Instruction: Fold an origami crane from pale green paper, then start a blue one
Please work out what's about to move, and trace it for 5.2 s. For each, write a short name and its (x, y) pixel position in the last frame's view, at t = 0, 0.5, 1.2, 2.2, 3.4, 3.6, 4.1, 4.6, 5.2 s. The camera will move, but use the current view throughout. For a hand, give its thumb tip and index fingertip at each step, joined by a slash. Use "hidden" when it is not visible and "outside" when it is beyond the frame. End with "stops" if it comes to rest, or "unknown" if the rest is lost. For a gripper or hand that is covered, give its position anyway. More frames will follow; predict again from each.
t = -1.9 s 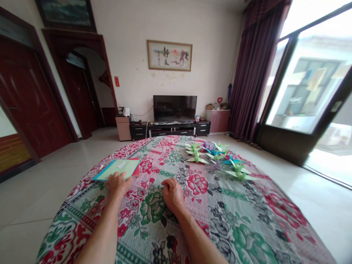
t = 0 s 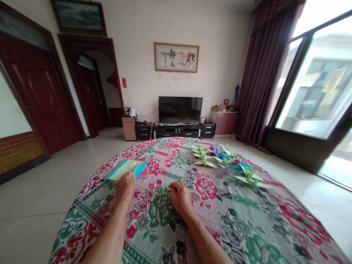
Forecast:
blue square paper sheet: hidden hidden (137, 171) hidden (176, 179) stops
left hand: (134, 172)/(134, 173) (131, 174)/(131, 172) (131, 175)/(130, 175) (128, 170)/(129, 172) (154, 173)/(158, 169) (158, 179)/(164, 171) (160, 171)/(162, 167) (168, 176)/(169, 175) (167, 175)/(168, 174)
right hand: (175, 190)/(169, 188) (175, 190)/(169, 188) (141, 172)/(139, 171) unknown

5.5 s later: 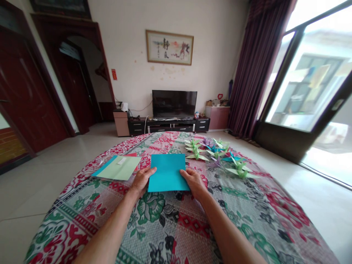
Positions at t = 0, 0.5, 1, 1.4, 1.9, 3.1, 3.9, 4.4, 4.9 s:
blue square paper sheet: (168, 172) (168, 172) (171, 172) (170, 173) (169, 170) (168, 164) (171, 168) (169, 173) (171, 170)
left hand: (157, 168)/(158, 170) (158, 169)/(159, 169) (157, 170)/(155, 161) (157, 170)/(155, 158) (154, 175)/(158, 166) (157, 168)/(155, 174) (162, 177)/(169, 174) (163, 177)/(165, 173) (162, 170)/(161, 160)
right hand: (180, 170)/(179, 173) (181, 170)/(182, 175) (184, 171)/(183, 164) (184, 174)/(184, 168) (187, 178)/(180, 166) (184, 166)/(183, 172) (178, 174)/(177, 170) (176, 175)/(176, 182) (182, 173)/(182, 174)

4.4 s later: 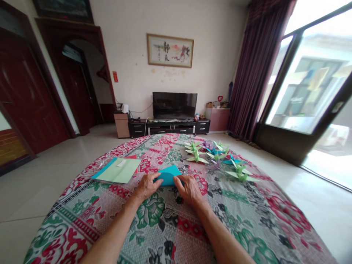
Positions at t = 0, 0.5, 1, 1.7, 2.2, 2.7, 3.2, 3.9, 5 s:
left hand: (163, 180)/(164, 176) (162, 173)/(160, 163) (163, 175)/(165, 172) (163, 174)/(165, 171) (165, 168)/(164, 166) (165, 168)/(163, 170) (165, 170)/(163, 173) (165, 169)/(163, 174) (172, 171)/(171, 175)
right hand: (175, 178)/(176, 185) (182, 176)/(181, 177) (182, 178)/(182, 173) (178, 172)/(180, 176) (175, 171)/(175, 171) (176, 172)/(174, 168) (177, 172)/(176, 167) (178, 173)/(176, 167) (178, 174)/(177, 171)

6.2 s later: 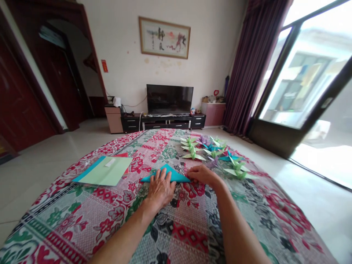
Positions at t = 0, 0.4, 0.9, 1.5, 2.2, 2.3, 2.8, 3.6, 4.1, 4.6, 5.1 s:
right hand: (188, 174)/(188, 179) (186, 179)/(189, 183) (176, 173)/(175, 173) (176, 173)/(173, 172) (179, 177)/(183, 170) (182, 179)/(185, 170) (199, 177)/(191, 172) (178, 181)/(167, 173) (175, 180)/(166, 174) (176, 180)/(166, 174) (172, 177)/(167, 175)

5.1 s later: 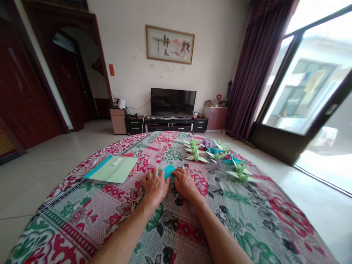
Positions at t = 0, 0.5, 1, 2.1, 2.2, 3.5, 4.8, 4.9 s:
left hand: (169, 177)/(163, 173) (158, 180)/(160, 170) (146, 177)/(155, 172) (160, 175)/(162, 173) (160, 174)/(161, 174) (159, 167)/(163, 167) (153, 171)/(157, 169) (153, 170)/(157, 168)
right hand: (176, 177)/(171, 175) (178, 179)/(175, 175) (191, 177)/(184, 175) (177, 178)/(179, 174) (178, 178)/(179, 174) (183, 168)/(181, 173) (185, 182)/(174, 168) (184, 181)/(173, 167)

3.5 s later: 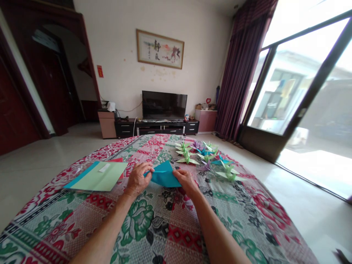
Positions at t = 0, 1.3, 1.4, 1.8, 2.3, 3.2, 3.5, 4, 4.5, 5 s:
blue square paper sheet: (164, 175) (159, 182) (158, 181) (157, 180) (161, 180) (162, 176) stops
left hand: (149, 172)/(153, 172) (143, 176)/(147, 174) (143, 175)/(147, 173) (141, 175)/(147, 170) (152, 171)/(161, 170) (154, 176)/(157, 172) (154, 175)/(155, 178) (162, 176)/(163, 177) (167, 185)/(164, 176) (166, 186)/(165, 175)
right hand: (173, 171)/(171, 177) (176, 186)/(165, 172) (175, 184)/(164, 171) (170, 187)/(161, 185) (173, 187)/(164, 184) (171, 177)/(171, 168) (172, 177)/(169, 175) (172, 179)/(169, 177) (173, 179)/(169, 177) (173, 178)/(172, 175)

